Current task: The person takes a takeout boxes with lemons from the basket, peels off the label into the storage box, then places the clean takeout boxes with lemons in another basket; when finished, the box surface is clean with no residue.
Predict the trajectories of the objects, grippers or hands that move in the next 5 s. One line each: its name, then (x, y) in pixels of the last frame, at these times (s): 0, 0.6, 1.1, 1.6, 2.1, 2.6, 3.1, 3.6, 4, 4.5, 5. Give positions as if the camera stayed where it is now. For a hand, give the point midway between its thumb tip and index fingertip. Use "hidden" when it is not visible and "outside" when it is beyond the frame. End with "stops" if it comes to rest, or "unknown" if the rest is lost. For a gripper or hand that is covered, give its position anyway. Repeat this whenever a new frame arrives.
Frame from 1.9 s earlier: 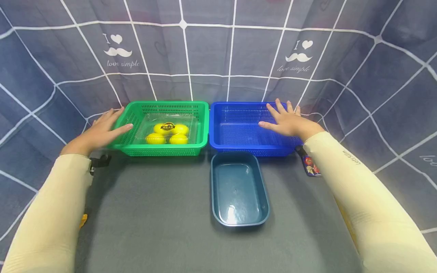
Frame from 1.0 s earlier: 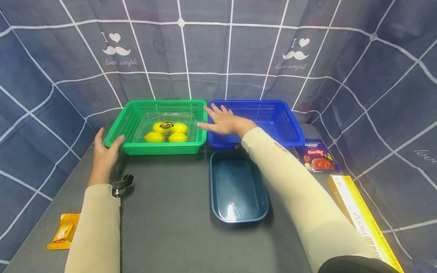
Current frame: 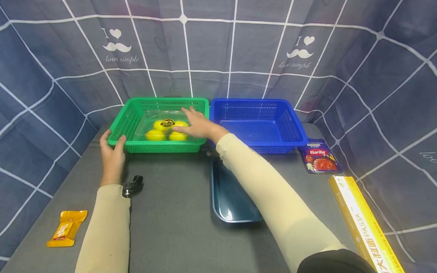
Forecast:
clear plastic takeout box with lemons: (166, 126) (166, 126) (165, 126) (165, 126) (163, 127) (163, 125) (161, 123) (161, 121) (160, 122) (160, 120) (156, 119)
round black and yellow label sticker: (168, 123) (168, 123) (168, 123) (168, 123) (165, 122) (164, 121) (165, 116) (165, 114) (164, 115) (165, 112) (160, 111)
right hand: (174, 116) (179, 113) (183, 114) (183, 117) (181, 117) (179, 111) (181, 110) (182, 108) (182, 108) (184, 105) (181, 103)

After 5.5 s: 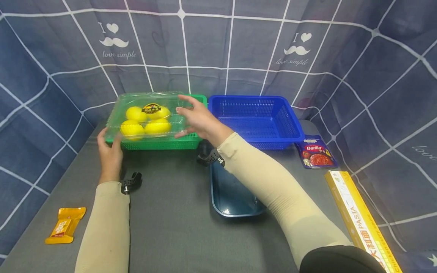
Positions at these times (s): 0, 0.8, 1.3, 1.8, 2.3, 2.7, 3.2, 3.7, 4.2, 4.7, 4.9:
clear plastic takeout box with lemons: (147, 118) (142, 127) (146, 135) (149, 144) (153, 149) (156, 157) (159, 162) (163, 168) (167, 172) stops
round black and yellow label sticker: (152, 108) (146, 118) (149, 125) (152, 134) (156, 139) (159, 147) (163, 151) (167, 158) (171, 164) stops
right hand: (173, 101) (170, 109) (175, 116) (178, 125) (183, 131) (185, 139) (189, 145) (193, 151) (196, 157) stops

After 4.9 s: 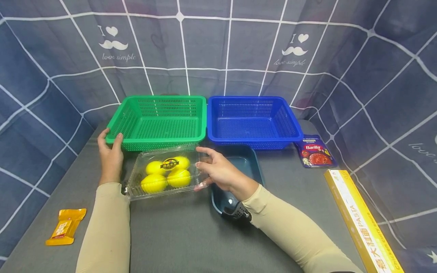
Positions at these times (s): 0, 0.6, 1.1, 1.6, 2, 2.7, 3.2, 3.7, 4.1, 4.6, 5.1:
left hand: (107, 131) (107, 131) (107, 131) (107, 131) (113, 139) (131, 166) (138, 169) stops
right hand: (192, 157) (189, 161) (190, 164) (190, 165) (189, 165) (190, 165) (190, 165) (189, 165) (192, 155) (185, 152) (167, 163)

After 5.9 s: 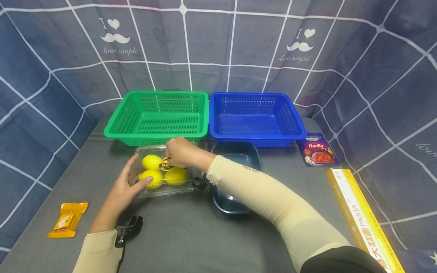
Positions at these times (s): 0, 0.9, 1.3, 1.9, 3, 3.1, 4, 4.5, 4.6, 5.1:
round black and yellow label sticker: (167, 165) (167, 164) (167, 163) (175, 162) (230, 168) (232, 172) (235, 181) stops
right hand: (167, 165) (165, 158) (165, 156) (174, 157) (230, 163) (232, 167) (239, 170) (241, 159) (242, 155) (260, 139)

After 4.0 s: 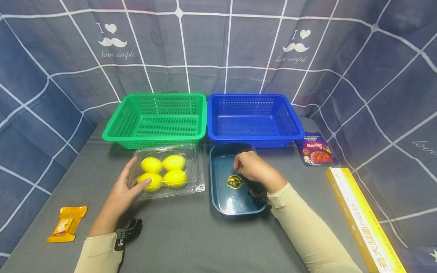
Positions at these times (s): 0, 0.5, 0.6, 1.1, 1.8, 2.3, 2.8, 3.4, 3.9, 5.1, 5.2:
clear plastic takeout box with lemons: (166, 171) (166, 172) (166, 172) (166, 172) (167, 172) (167, 172) (167, 172) (165, 172) (162, 173) (186, 151) (190, 145)
right hand: (238, 171) (240, 159) (241, 156) (258, 139) (280, 138) stops

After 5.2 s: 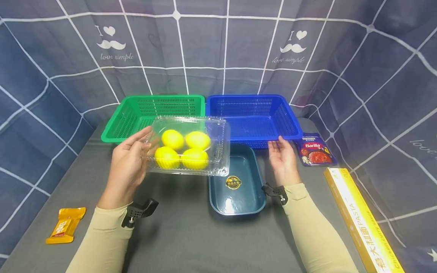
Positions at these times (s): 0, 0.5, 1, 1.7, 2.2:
clear plastic takeout box with lemons: (188, 146) (211, 123) (230, 117) (247, 115) (251, 118)
left hand: (145, 135) (171, 113) (195, 104) (221, 100) (228, 103)

